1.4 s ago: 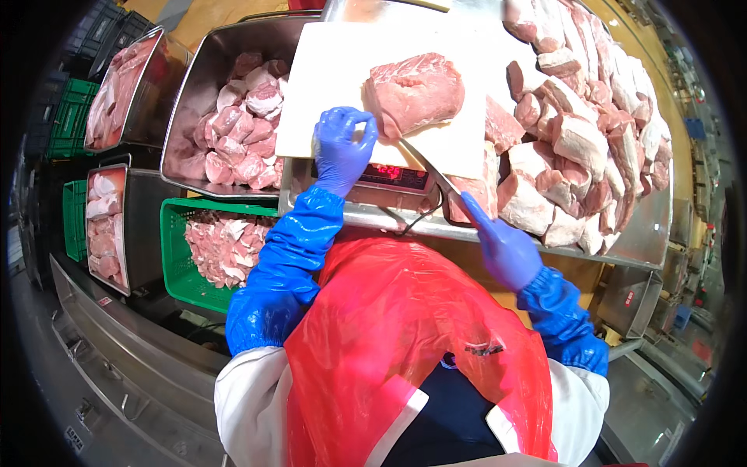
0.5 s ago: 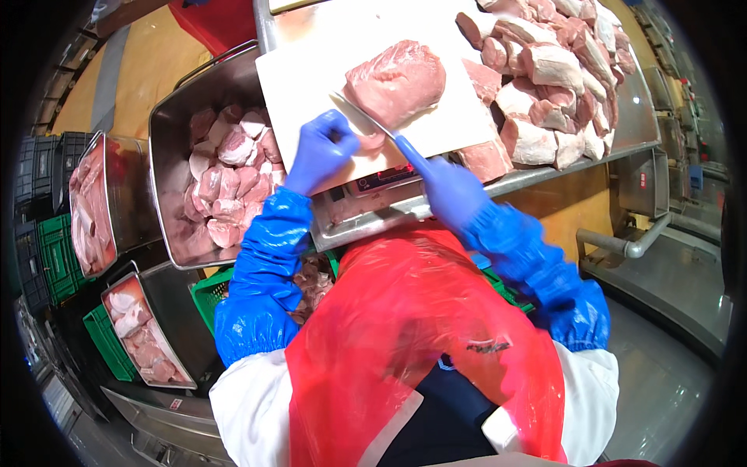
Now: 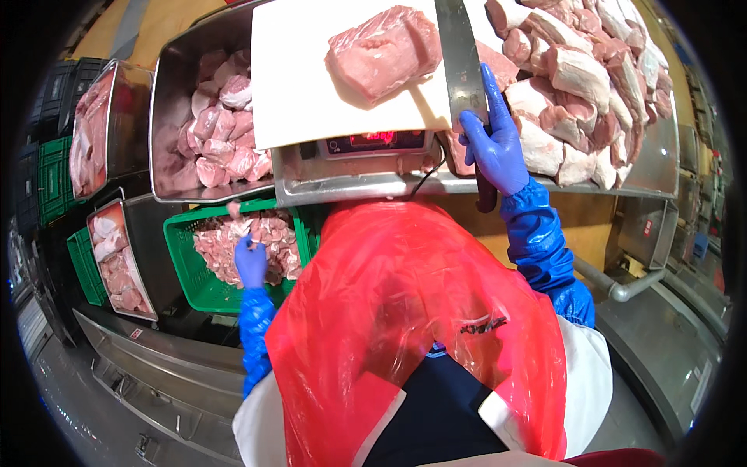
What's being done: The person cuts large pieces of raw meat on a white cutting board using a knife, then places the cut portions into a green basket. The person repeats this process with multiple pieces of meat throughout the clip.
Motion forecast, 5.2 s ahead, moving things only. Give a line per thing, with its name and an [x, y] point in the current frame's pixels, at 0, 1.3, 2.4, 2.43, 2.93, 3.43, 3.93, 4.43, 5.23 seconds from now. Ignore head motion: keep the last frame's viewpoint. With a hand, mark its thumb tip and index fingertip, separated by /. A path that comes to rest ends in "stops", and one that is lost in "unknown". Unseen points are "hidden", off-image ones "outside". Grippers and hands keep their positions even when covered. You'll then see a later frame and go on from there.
large black-handled knife: [466, 88] [437, 157] [445, 120] [455, 121] [517, 108] [433, 109] [348, 115] [513, 94] [510, 45]
rounded pork loin chunk: [384, 54] [384, 54] [384, 54] [384, 54] [376, 54] [361, 63] hidden hidden hidden
squarish pork loin chunk: [460, 152] [460, 152] [460, 152] [460, 152] [460, 152] [460, 152] [460, 152] [460, 152] [458, 67]
small meat trimming: hidden [370, 83] [242, 183] [239, 194] hidden hidden hidden hidden hidden
left hand: [252, 234]/[244, 230] [309, 89]/[308, 82] [244, 183]/[240, 190] [247, 201]/[242, 202] [401, 16]/[375, 15] [390, 89]/[365, 36] [232, 74]/[279, 48] [324, 198]/[321, 183] [456, 32]/[461, 23]
right hand: [464, 122]/[478, 77] [467, 210]/[456, 152] [504, 161]/[467, 125] [507, 157]/[479, 119] [512, 130]/[532, 97] [447, 141]/[445, 92] [381, 148]/[359, 99] [498, 119]/[495, 117] [509, 48]/[500, 36]

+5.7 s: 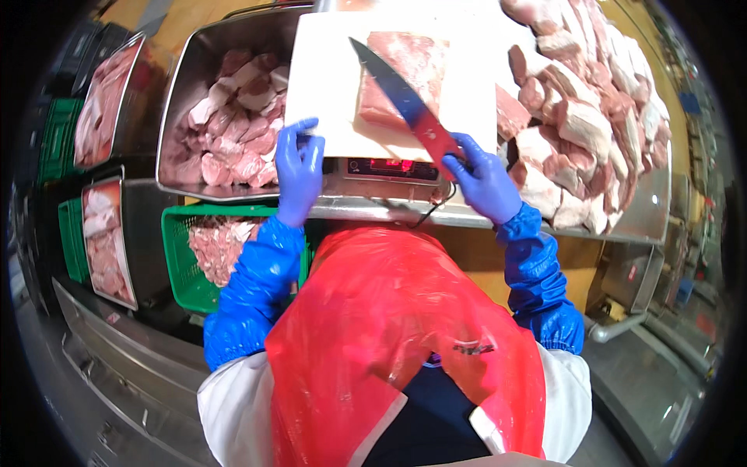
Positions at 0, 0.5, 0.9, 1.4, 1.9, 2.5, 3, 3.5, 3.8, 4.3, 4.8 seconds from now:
large black-handled knife: [427, 126] [466, 139] [415, 157] [430, 79] [455, 141] [382, 85] [426, 132] [401, 89] [406, 120] [514, 153] [525, 160]
squarish pork loin chunk: [403, 79] [403, 79] [403, 79] [381, 79] [401, 72] [404, 64] [402, 69] [402, 69] [402, 69] [402, 69] [370, 71]
thin meat slice: hidden hidden hidden hidden hidden hidden [374, 113] [358, 115] [362, 111] [204, 220] hidden
left hand: [322, 135]/[316, 119] [363, 122]/[355, 114] [339, 137]/[329, 140] [361, 74]/[360, 61] [382, 121]/[380, 119] [371, 136]/[373, 121] [365, 136]/[366, 130] [362, 135]/[355, 122] [357, 126]/[351, 116] [220, 213]/[213, 210] [388, 34]/[381, 27]
right hand: [444, 153]/[444, 126] [486, 183]/[482, 134] [450, 195]/[422, 147] [421, 94]/[425, 88] [486, 161]/[465, 126] [405, 118]/[392, 69] [461, 160]/[439, 122] [422, 127]/[415, 73] [457, 165]/[423, 119] [516, 197]/[530, 155] [512, 188]/[537, 157]

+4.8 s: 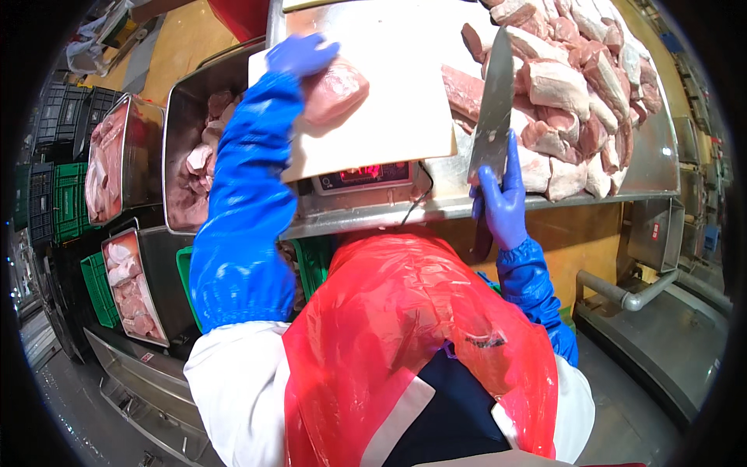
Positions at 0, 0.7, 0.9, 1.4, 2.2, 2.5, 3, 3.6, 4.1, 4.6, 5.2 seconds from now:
large black-handled knife: [490, 140] [388, 114] [358, 111] [460, 101] [415, 132] [340, 95] [339, 76] [431, 146] [377, 90] [558, 139] [556, 132]
squarish pork loin chunk: [330, 89] [359, 93] [359, 93] [360, 90] [350, 92] [365, 81] [374, 77] [367, 95] [328, 103] hidden hidden
long pork loin chunk: [462, 92] [462, 92] [462, 92] [462, 92] [462, 92] [462, 92] [462, 92] [462, 92] [462, 92] [489, 97] [468, 49]
fatty meat trimming: hidden hidden hidden hidden [316, 99] [326, 103] [328, 112] [179, 180] hidden hidden hidden
left hand: [339, 51]/[334, 45] [336, 143]/[323, 130] [367, 146]/[362, 140] [373, 145]/[373, 130] [339, 138]/[333, 113] [328, 137]/[323, 134] [319, 121]/[314, 122] [210, 199]/[208, 203] [311, 137]/[313, 120] [465, 122]/[479, 89] [451, 45]/[462, 28]
right hand: [481, 171]/[504, 134] [421, 130]/[401, 89] [408, 134]/[378, 102] [491, 140]/[474, 98] [440, 189]/[434, 134] [361, 132]/[354, 82] [332, 101]/[352, 60] [453, 193]/[448, 140] [365, 49]/[362, 55] [537, 153]/[538, 151] [544, 147]/[543, 144]

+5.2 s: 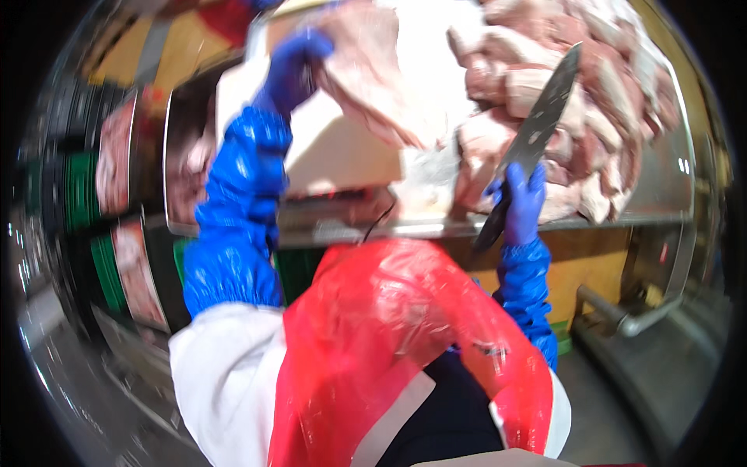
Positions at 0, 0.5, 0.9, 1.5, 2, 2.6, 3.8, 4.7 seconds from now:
large black-handled knife: [528, 146] [413, 56] [355, 114] [323, 134] [276, 145] [320, 169] [354, 86] [572, 83]
long pork loin chunk: [371, 72] [244, 156] [244, 156] [276, 141] [293, 132] [293, 132] [312, 119] hidden
left hand: [370, 63]/[391, 37] [260, 168]/[250, 140] [254, 95]/[271, 81] [284, 148]/[262, 122] [286, 182]/[278, 176] [298, 182]/[291, 177] [286, 117]/[274, 98] [524, 58]/[521, 63]
right hand: [511, 164]/[511, 160] [401, 54]/[405, 55] [345, 130]/[350, 122] [326, 159]/[331, 151] [302, 170]/[277, 132] [365, 210]/[329, 177] [347, 94]/[351, 91] [567, 86]/[559, 79]

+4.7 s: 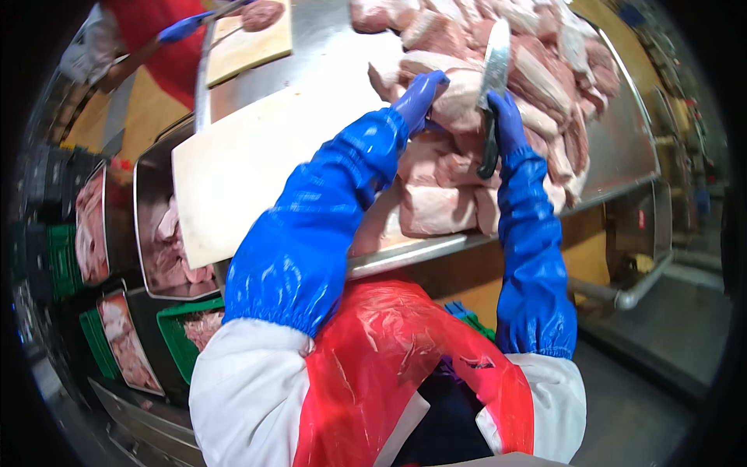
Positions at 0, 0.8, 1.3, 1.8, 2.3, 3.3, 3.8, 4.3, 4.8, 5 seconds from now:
large black-handled knife: [494, 88] [290, 145] [297, 128] [307, 143] [273, 226] [243, 217] [295, 157] [302, 248] [248, 199] [254, 215]
fat-capped pork loin chunk: [460, 100] [257, 181] [252, 185] [252, 185] [252, 185] [252, 185] [252, 182] [244, 192] stops
small meat trimming: hidden hidden hidden hidden [245, 224] [188, 315] hidden hidden hidden hidden
left hand: [439, 78]/[441, 84] [240, 139]/[249, 134] [274, 246]/[235, 222] [255, 242]/[243, 224] [244, 228]/[237, 228] [185, 318]/[184, 315] [233, 186]/[230, 171] [217, 229]/[211, 224] [245, 226]/[241, 219] [243, 224]/[242, 218]
right hand: [488, 92]/[481, 87] [293, 161]/[291, 157] [303, 157]/[306, 150] [313, 175]/[316, 170] [318, 248]/[283, 226] [286, 239]/[246, 211] [287, 175]/[303, 132] [340, 281]/[318, 246] [261, 225]/[262, 178] [260, 235]/[255, 189]

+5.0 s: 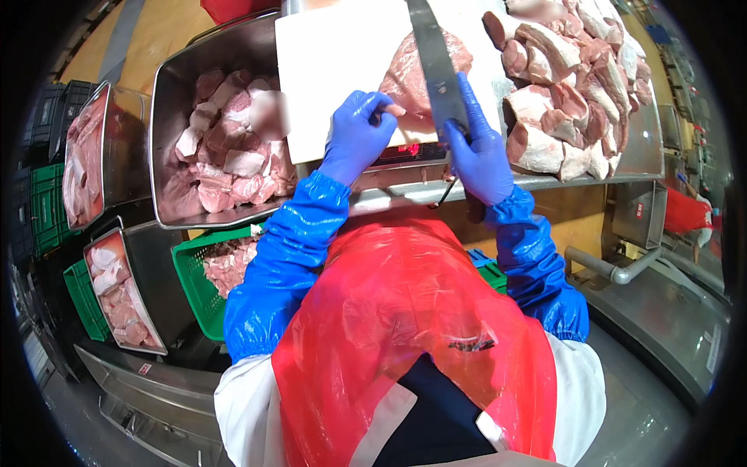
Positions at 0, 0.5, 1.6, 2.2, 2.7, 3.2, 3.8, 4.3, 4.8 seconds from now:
large black-handled knife: [446, 99] [430, 139] [438, 57] [398, 100] [459, 113] [387, 112] [485, 47] [482, 86] [560, 146]
fat-capped pork loin chunk: [424, 77] [431, 72] [388, 97] [410, 74] [399, 77] [406, 71] [415, 72] hidden hidden
small meat trimming: [393, 110] [377, 103] hidden hidden hidden hidden hidden hidden hidden
thin meat slice: hidden hidden hidden hidden [352, 110] [374, 143] hidden hidden hidden
left hand: [393, 111]/[394, 103] [371, 111]/[370, 103] [368, 85]/[344, 70] [375, 113]/[373, 106] [366, 112]/[347, 104] [354, 145]/[340, 131] [389, 70]/[356, 52] [326, 93]/[322, 76] [523, 152]/[507, 135]
right hand: [446, 123]/[459, 74] [468, 197]/[446, 143] [435, 63]/[451, 37] [429, 131]/[411, 85] [483, 168]/[476, 119] [438, 165]/[407, 118] [480, 51]/[485, 32] [483, 105]/[481, 91] [553, 152]/[548, 144]

